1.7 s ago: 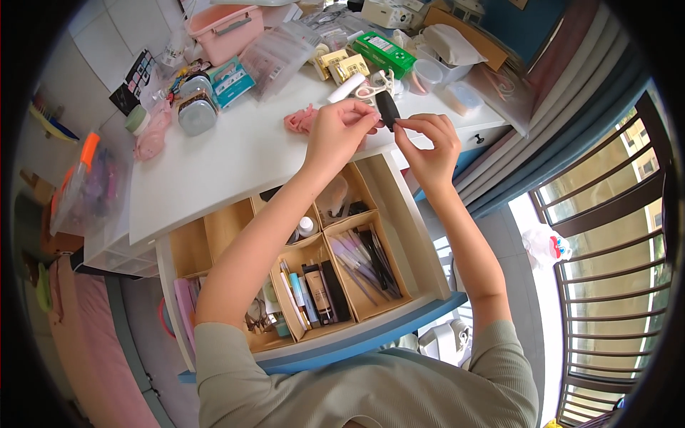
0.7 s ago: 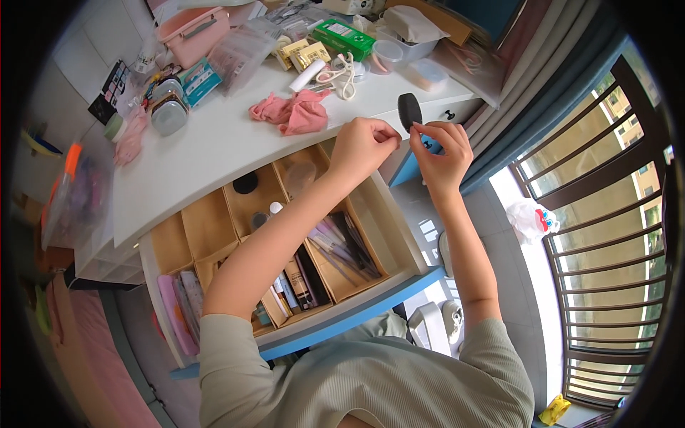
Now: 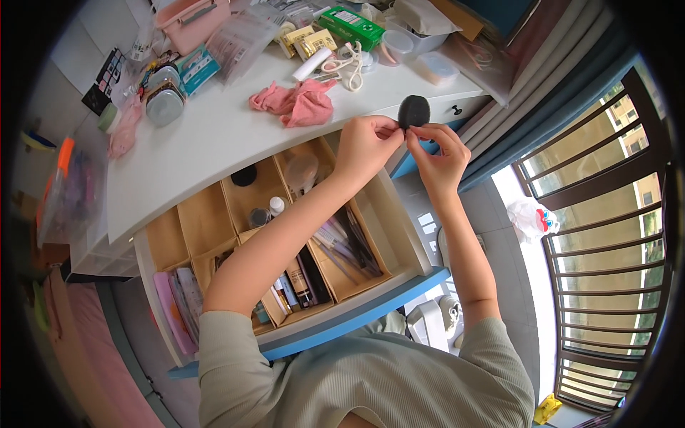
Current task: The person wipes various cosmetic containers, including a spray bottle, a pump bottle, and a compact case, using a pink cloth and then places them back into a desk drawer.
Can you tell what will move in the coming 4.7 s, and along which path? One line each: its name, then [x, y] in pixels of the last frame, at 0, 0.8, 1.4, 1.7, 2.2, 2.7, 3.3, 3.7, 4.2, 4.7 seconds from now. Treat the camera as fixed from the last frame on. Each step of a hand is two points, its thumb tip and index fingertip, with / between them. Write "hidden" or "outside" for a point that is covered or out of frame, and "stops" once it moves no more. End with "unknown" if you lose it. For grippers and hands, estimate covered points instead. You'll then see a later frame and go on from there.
black round makeup puff: [414, 111] [406, 113] [356, 125] [350, 124] [401, 114] [384, 126] [320, 153] [275, 181] [252, 187] [248, 180]
left hand: [400, 132]/[399, 132] [387, 141]/[394, 136] [332, 145]/[335, 153] [341, 162]/[337, 152] [406, 160]/[403, 148] [371, 158]/[371, 138] [282, 150]/[304, 157] [261, 199]/[264, 181] [240, 205]/[245, 191] [257, 194]/[257, 187]
right hand: [412, 134]/[416, 129] [418, 129]/[421, 124] [377, 142]/[374, 137] [374, 140]/[372, 133] [422, 133]/[423, 126] [406, 143]/[405, 133] [346, 161]/[342, 155] [301, 188]/[294, 183] [270, 191]/[269, 188] [261, 185]/[263, 180]

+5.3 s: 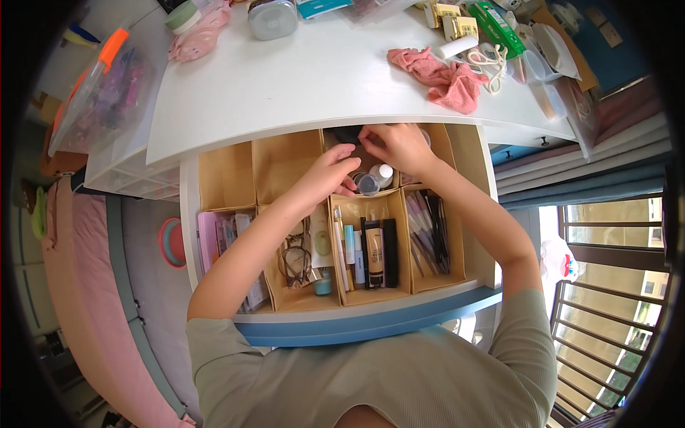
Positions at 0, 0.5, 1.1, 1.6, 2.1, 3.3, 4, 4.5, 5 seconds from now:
white eyelash curler: [489, 66] [489, 66] [489, 66] [489, 66] [489, 66] [489, 66] [489, 66] [489, 63] [489, 100]
left hand: [360, 158]/[351, 149] [361, 156]/[343, 149] [359, 147]/[334, 138] [356, 139]/[343, 136] [351, 159]/[362, 139] [461, 165]/[473, 158] [443, 98]/[444, 69] [438, 88]/[435, 72] [442, 109]/[443, 81]
right hand: [367, 144]/[367, 137] [371, 154]/[372, 147] [352, 134]/[353, 127] [352, 134]/[350, 119] [378, 149]/[371, 141] [519, 166]/[521, 172] [498, 100]/[498, 95] [491, 78]/[488, 83] [497, 122]/[488, 128]

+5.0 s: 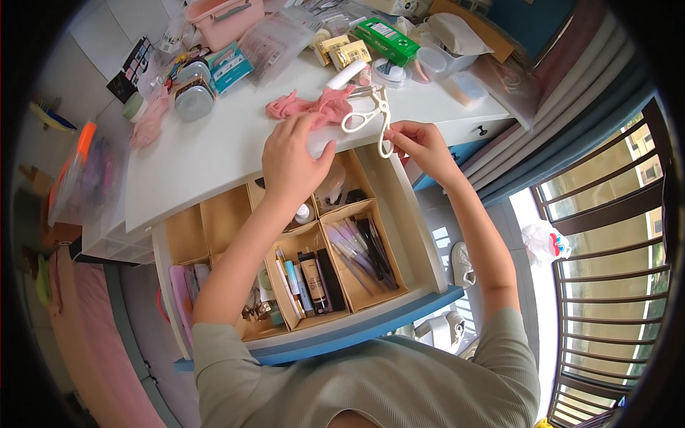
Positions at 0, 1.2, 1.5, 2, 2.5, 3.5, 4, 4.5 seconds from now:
white eyelash curler: [370, 116] [290, 183] [288, 182] [290, 186] [285, 195] stops
left hand: [328, 141]/[320, 116] [268, 197]/[264, 186] [272, 196]/[266, 184] [276, 204]/[274, 197] [277, 202]/[279, 195] [335, 118]/[328, 91] [343, 107]/[338, 98] [344, 102]/[335, 85]
right hand: [388, 133]/[385, 141] [308, 186]/[315, 188] [306, 182]/[311, 181] [304, 185]/[314, 182] [316, 189]/[320, 187] [382, 100]/[382, 82] [359, 75]/[362, 58] [364, 77]/[369, 63]

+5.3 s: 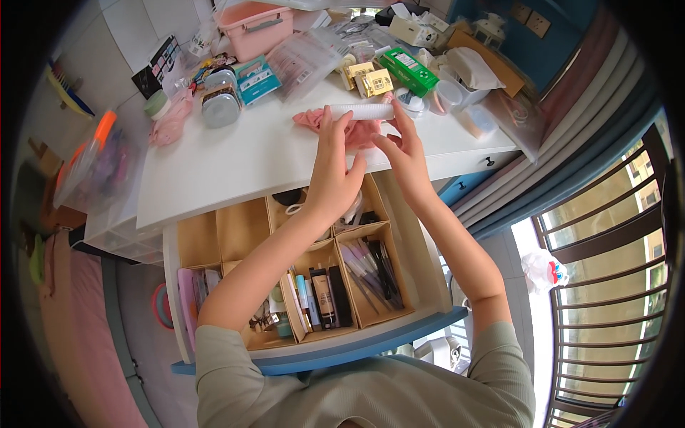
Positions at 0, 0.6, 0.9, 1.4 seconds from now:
white cylindrical tube: [361, 111] [297, 181] [294, 210] [302, 207]
left hand: [357, 152]/[349, 111] [302, 218]/[289, 181] [300, 245]/[289, 212] [308, 238]/[300, 210]
right hand: [375, 136]/[393, 102] [324, 204]/[336, 165] [318, 223]/[323, 194] [317, 219]/[329, 190]

